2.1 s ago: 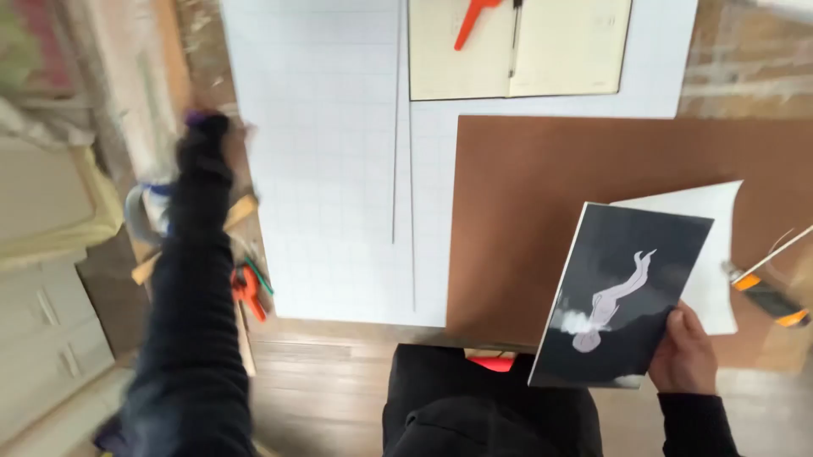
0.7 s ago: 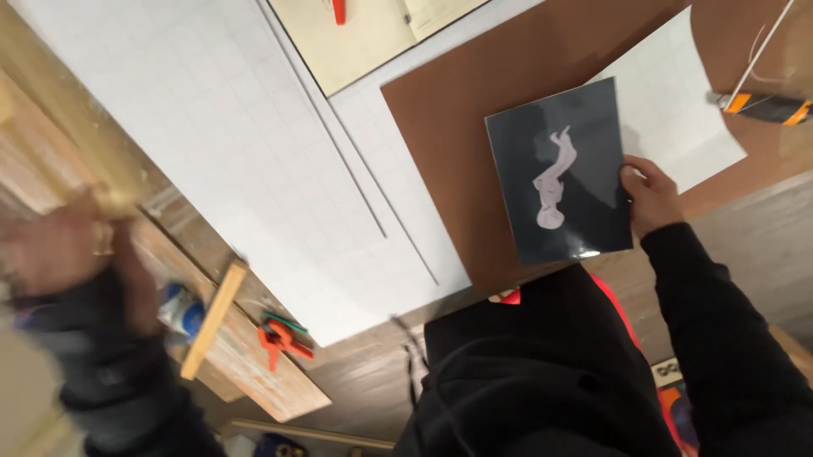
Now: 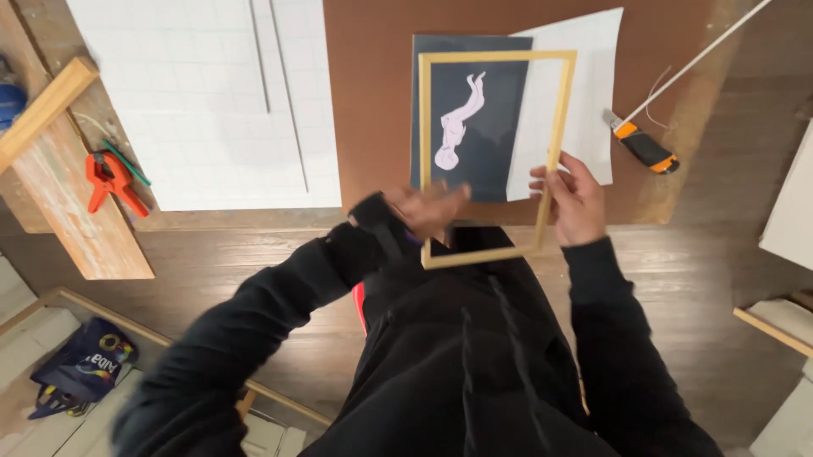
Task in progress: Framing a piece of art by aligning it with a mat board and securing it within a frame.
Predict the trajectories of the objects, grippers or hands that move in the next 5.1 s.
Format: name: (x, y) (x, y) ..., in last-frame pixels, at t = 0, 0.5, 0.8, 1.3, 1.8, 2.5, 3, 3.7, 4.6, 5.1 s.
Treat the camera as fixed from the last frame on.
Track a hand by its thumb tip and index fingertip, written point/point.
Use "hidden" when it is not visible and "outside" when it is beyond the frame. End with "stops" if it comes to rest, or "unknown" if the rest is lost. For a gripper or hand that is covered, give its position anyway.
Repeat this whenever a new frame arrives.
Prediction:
dark art print with pale figure: (467, 118) (469, 123) (465, 127) (484, 117) (484, 155) (450, 195) (429, 225) (445, 219) (463, 192) (452, 184)
light wooden picture frame: (492, 157) (472, 125) (469, 129) (487, 116) (485, 154) (451, 194) (429, 225) (445, 220) (463, 192) (451, 184)
left hand: (429, 230)/(441, 227) (411, 166)/(404, 137) (409, 161)/(400, 136) (396, 144)/(402, 134) (375, 163)/(390, 139) (364, 197)/(365, 169) (327, 138)/(340, 149) (352, 157)/(351, 156) (384, 183)/(382, 173) (369, 197)/(356, 178)
right hand: (549, 177)/(548, 152) (523, 145)/(528, 129) (519, 146)/(525, 133) (543, 148)/(535, 147) (568, 188)/(563, 178) (513, 223)/(520, 195) (495, 241)/(503, 213) (505, 237)/(515, 208) (536, 183)/(544, 153) (526, 186)/(547, 163)

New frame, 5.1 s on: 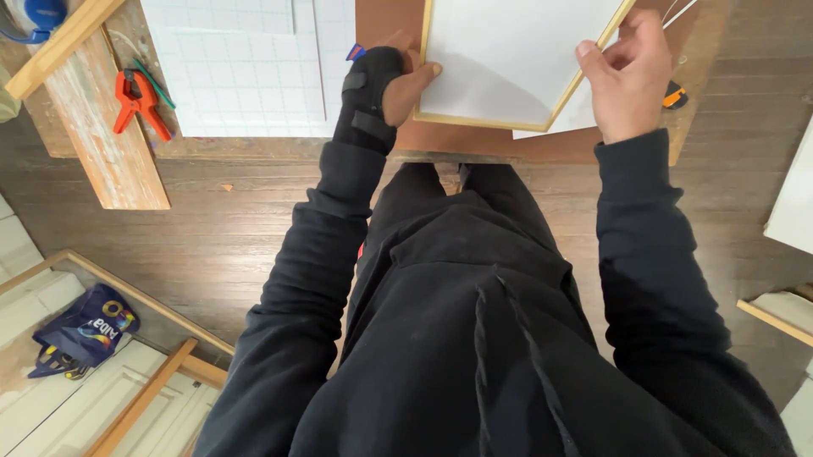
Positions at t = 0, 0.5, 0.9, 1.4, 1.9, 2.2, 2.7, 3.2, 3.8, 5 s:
dark art print with pale figure: (514, 53) (537, 47) (541, 84) (563, 80) (537, 73) (533, 70) (527, 68) (528, 67) (529, 63) (507, 74)
light wooden picture frame: (514, 53) (563, 33) (542, 84) (564, 80) (538, 73) (534, 70) (528, 69) (529, 67) (530, 64) (508, 75)
left hand: (433, 67)/(421, 50) (424, 69)/(418, 42) (424, 56)/outside (428, 39)/(443, 25) (430, 80)/(448, 56) (430, 78)/(448, 55) (427, 75)/(446, 55) (428, 75)/(445, 53) (428, 79)/(440, 55) outside/(395, 7)
right hand: (586, 56)/(610, 28) (617, 66)/(611, 39) (647, 72)/(680, 24) (671, 70)/(717, 5) (654, 50)/outside (651, 34)/outside (640, 30)/outside (642, 31)/outside (637, 46)/(643, 7) (593, 91)/(600, 53)

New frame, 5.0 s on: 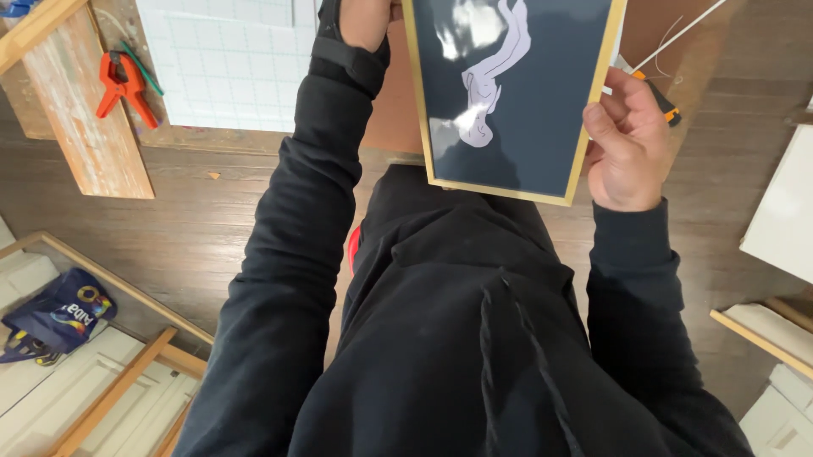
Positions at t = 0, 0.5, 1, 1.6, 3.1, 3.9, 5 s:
dark art print with pale figure: (508, 84) (504, 86) (501, 87) (510, 85) (523, 55) (506, 66) (497, 81)
light wooden picture frame: (508, 84) (503, 86) (500, 87) (509, 87) (554, 93) outside (669, 29)
right hand: (591, 107)/(600, 70) (580, 112)/(587, 79) (574, 118)/(584, 82) (573, 105)/(576, 80) (642, 100)/(651, 69) outside (544, 110)/(547, 103)

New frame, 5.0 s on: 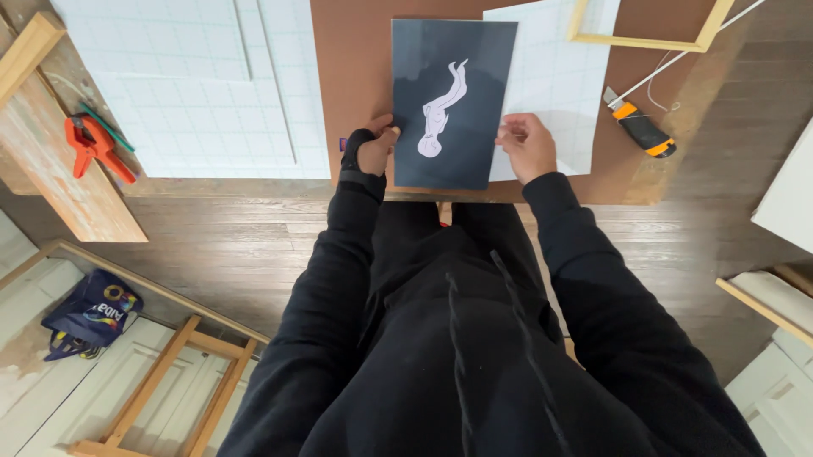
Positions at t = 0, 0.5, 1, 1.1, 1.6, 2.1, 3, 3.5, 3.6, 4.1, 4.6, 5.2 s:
small white gridded sheet: (554, 84) (554, 84) (541, 94) (538, 91) (543, 108) (544, 185) (426, 126) (427, 124) (427, 127) (433, 126) (445, 124) (452, 114)
left hand: (396, 133)/(390, 119) (387, 139)/(384, 128) (370, 173)/(373, 166) (373, 176)/(374, 169) (372, 184)/(372, 178) (361, 184)/(363, 178) (377, 194)/(369, 176) (379, 187)/(370, 173) (379, 188)/(368, 174) (385, 172)/(376, 151) (372, 101)/(370, 88) (355, 115)/(344, 82)
right hand: (502, 133)/(506, 124) (520, 131)/(528, 122) (574, 143)/(595, 146) (571, 146)/(583, 150) (554, 159)/(570, 155) (567, 224)/(582, 214) (457, 178)/(463, 180) (457, 180)/(462, 179) (458, 179)/(463, 177) (478, 172)/(494, 164) (412, 177)/(413, 177) (528, 146)/(546, 146)

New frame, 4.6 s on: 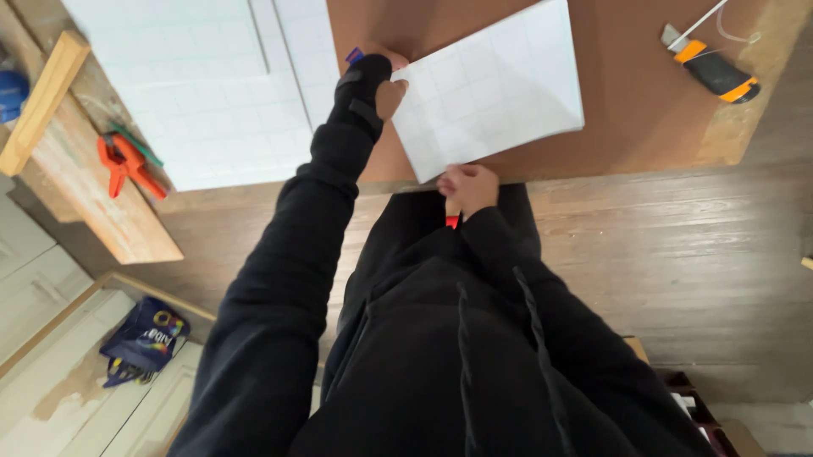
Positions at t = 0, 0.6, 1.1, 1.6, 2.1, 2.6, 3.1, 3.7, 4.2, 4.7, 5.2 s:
left hand: (406, 89)/(402, 77) (390, 104)/(376, 71) (410, 86)/(400, 84) (402, 113)/(408, 70) (402, 114)/(410, 73) (397, 119)/(402, 71) (403, 145)/(396, 69) (402, 115)/(399, 66) (410, 144)/(400, 67) (414, 154)/(402, 61) (414, 155)/(401, 63)
right hand: (452, 165)/(452, 166) (579, 115)/(599, 111) (584, 95)/(593, 98) (585, 91)/(592, 94) (585, 91)/(591, 95) (583, 86)/(590, 91) (572, 88)/(579, 95) (410, 108)/(407, 63) (411, 102)/(419, 51) (486, 83)/(517, 28) (481, 85)/(513, 23)

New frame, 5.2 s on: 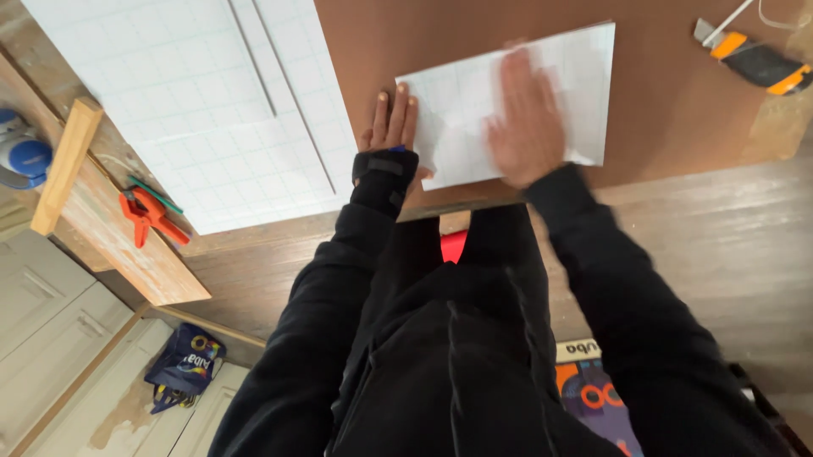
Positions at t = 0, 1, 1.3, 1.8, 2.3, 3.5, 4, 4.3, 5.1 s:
left hand: (429, 188)/(407, 100) (420, 171)/(407, 95) (425, 189)/(407, 100) (424, 184)/(403, 99) (424, 176)/(405, 94) (425, 183)/(405, 92) (423, 184)/(405, 94) (425, 180)/(404, 91) (423, 177)/(399, 90)
right hand: (491, 116)/(519, 51) (436, 156)/(441, 102) (544, 126)/(570, 71) (455, 163)/(461, 114) (441, 159)/(452, 108) (496, 146)/(519, 95) (544, 146)/(576, 100) (449, 179)/(458, 130) (521, 168)/(543, 120)

